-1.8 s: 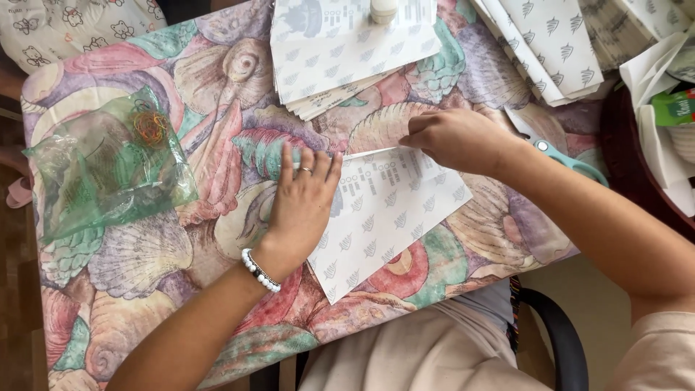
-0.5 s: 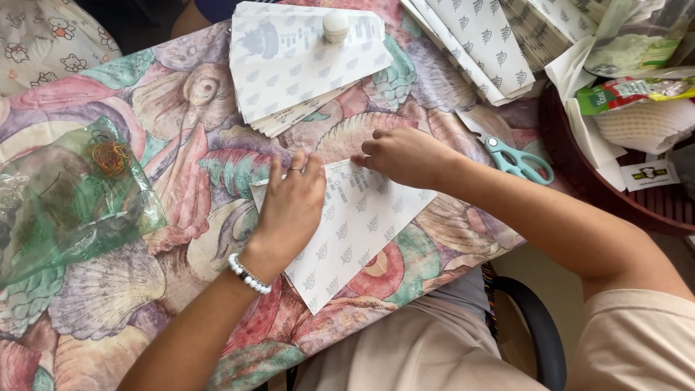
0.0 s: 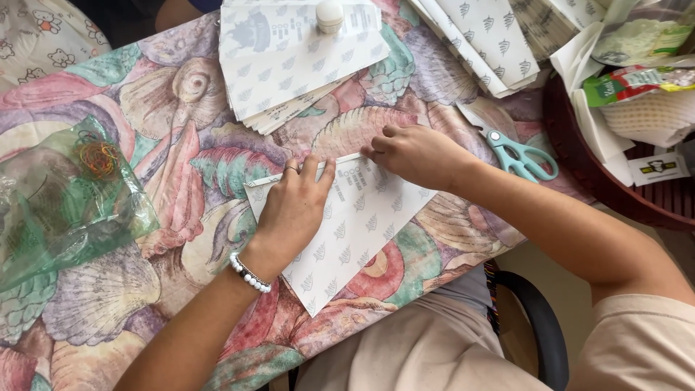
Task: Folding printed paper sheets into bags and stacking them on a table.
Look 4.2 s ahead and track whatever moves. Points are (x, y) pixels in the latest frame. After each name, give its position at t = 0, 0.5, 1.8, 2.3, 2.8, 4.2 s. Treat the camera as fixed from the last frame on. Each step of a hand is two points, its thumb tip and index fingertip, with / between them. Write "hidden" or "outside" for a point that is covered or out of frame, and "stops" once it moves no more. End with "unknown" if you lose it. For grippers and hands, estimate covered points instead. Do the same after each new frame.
white leaf-printed paper bag: (347, 220) (348, 219) (345, 219) (359, 212) (357, 119) (359, 180)
left hand: (315, 186)/(331, 165) (321, 187)/(341, 160) (312, 171)/(308, 158) (366, 172)/(351, 165) (312, 146)/(305, 139) (265, 186)/(270, 179)
right hand: (383, 155)/(379, 157) (401, 155)/(402, 160) (461, 125)/(436, 115) (462, 167)/(456, 144) (422, 188)/(458, 81) (417, 71)/(430, 8)

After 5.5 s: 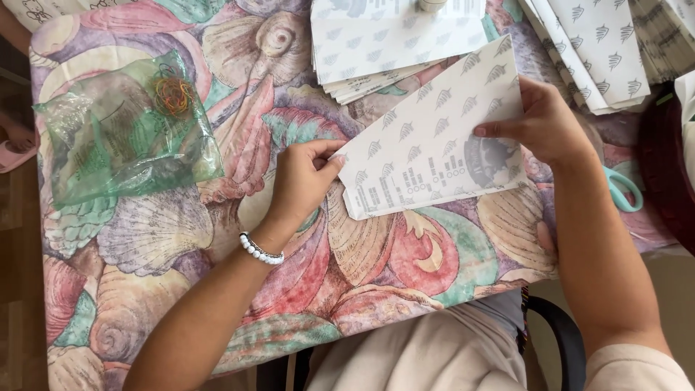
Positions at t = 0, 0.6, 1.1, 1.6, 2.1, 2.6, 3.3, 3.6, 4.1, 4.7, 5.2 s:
white leaf-printed paper bag: (437, 141) (439, 158) (459, 166) (458, 172) (453, 173) (451, 174) (457, 172) (451, 173) (456, 169) (462, 172) (469, 168)
left hand: (344, 161)/(346, 143) (344, 158)/(356, 150) (370, 213)/(379, 211) (368, 216)/(375, 212) (361, 214)/(373, 214) (361, 215)/(368, 219) (367, 215)/(375, 219) (370, 213)/(375, 221) (371, 221)/(386, 217) (381, 210)/(388, 216) (379, 216)/(395, 219)
right hand: (480, 135)/(478, 95) (412, 240)/(408, 223) (399, 259)/(405, 216) (404, 221)/(401, 216) (440, 205)/(433, 207) (467, 203)/(462, 203) (433, 207)/(431, 208) (472, 201)/(468, 200) (455, 204)/(452, 202) (490, 204)/(486, 204) (458, 207)/(457, 206)

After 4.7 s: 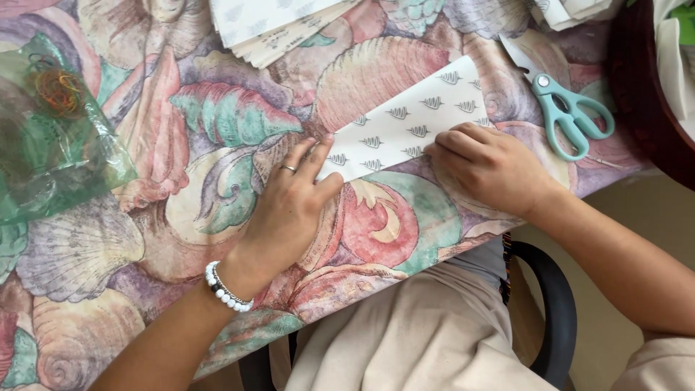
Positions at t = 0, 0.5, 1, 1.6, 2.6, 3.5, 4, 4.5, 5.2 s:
white leaf-printed paper bag: (404, 125) (413, 118) (407, 118) (408, 115) (393, 116) (396, 117) (397, 119) (401, 115) (390, 119)
left hand: (321, 184)/(331, 189) (322, 190)/(340, 191) (313, 196)/(362, 174) (316, 197)/(348, 161) (307, 202)/(358, 173) (304, 193)/(349, 169) (309, 196)/(366, 173) (308, 193)/(364, 172) (313, 186)/(364, 171)
right hand: (440, 157)/(438, 157) (405, 166)/(405, 165) (430, 158)/(425, 150) (405, 170)/(387, 134) (465, 68)/(449, 63) (459, 147)/(449, 140) (451, 160)/(425, 149) (414, 158)/(388, 125) (420, 101)/(403, 87)

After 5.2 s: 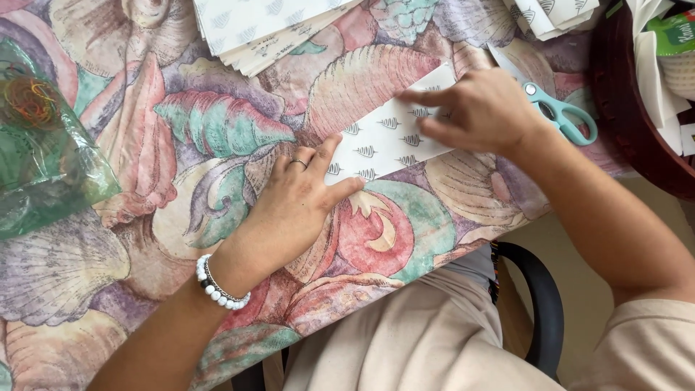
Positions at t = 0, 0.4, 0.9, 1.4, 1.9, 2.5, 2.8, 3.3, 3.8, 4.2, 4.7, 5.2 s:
white leaf-printed paper bag: (393, 133) (398, 130) (390, 136) (399, 123) (409, 131) (411, 47) outside outside outside stops
bunch of printed white paper sheets: (266, 17) (266, 17) (266, 17) (266, 17) (266, 17) (266, 17) (266, 17) (266, 17) (266, 17) (266, 17) outside outside
left hand: (310, 196)/(360, 180) (311, 197)/(357, 183) (295, 215)/(320, 179) (283, 226)/(334, 180) (361, 154)/(354, 128) (412, 56)/(402, 54) (394, 36)/(378, 42) (389, 54)/(382, 51) outside outside (300, 34)/outside (263, 9)/(259, 8)
right hand: (416, 111)/(398, 97) (453, 91)/(452, 79) (429, 169)/(425, 162) (331, 183)/(319, 149) (459, 76)/(454, 48) (444, 89)/(508, 11) outside outside (355, 15)/outside (289, 26)/(295, 25) outside (286, 7)/(276, 1)

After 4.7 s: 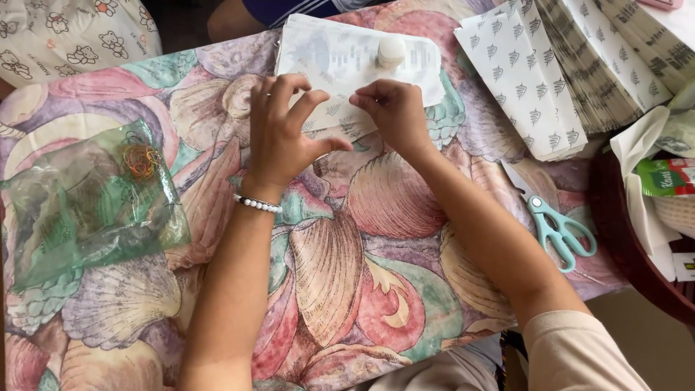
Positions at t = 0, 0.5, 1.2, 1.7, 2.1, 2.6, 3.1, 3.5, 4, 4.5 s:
bunch of printed white paper sheets: (350, 81) (350, 71) (343, 69) (343, 72) (341, 77) (342, 76) (318, 107) (317, 109) (262, 138) (284, 197)
left hand: (356, 147)/(324, 98) (328, 117)/(324, 115) (340, 134)/(331, 99) (332, 130)/(332, 127) (320, 124)/(325, 106) (314, 85)/(274, 61) (223, 65)/(265, 70) (257, 101)/(254, 98) (231, 141)/(225, 125) (245, 200)/(247, 168)
right hand: (352, 99)/(354, 95) (346, 120)/(339, 115) (354, 86)/(352, 82) (352, 97)/(349, 93) (349, 110)/(347, 106) (360, 94)/(355, 96) (345, 153)/(341, 77) (350, 79)/(355, 30) (362, 159)/(369, 65) (376, 209)/(354, 160)

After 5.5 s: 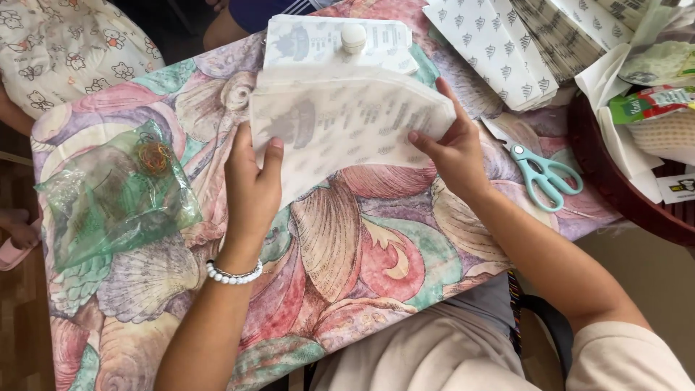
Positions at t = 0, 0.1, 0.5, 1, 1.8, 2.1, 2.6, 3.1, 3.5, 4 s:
bunch of printed white paper sheets: (342, 125) (339, 125) (340, 145) (344, 127) (342, 144) (336, 133) (346, 128) (344, 144) (348, 133) (346, 134)
left hand: (282, 134)/(257, 112) (277, 139)/(272, 120) (285, 143)/(287, 135) (277, 136)/(275, 126) (258, 147)/(266, 150) (258, 142)/(258, 157) (276, 150)/(280, 147) (282, 145)/(284, 124) (284, 144)/(281, 123) (285, 143)/(278, 127)
right hand: (404, 140)/(439, 78) (403, 141)/(436, 81) (412, 138)/(437, 78) (415, 134)/(452, 80) (412, 143)/(456, 83) (414, 141)/(454, 84) (411, 144)/(460, 87) (411, 142)/(464, 73) (413, 144)/(452, 85) (413, 155)/(437, 94)

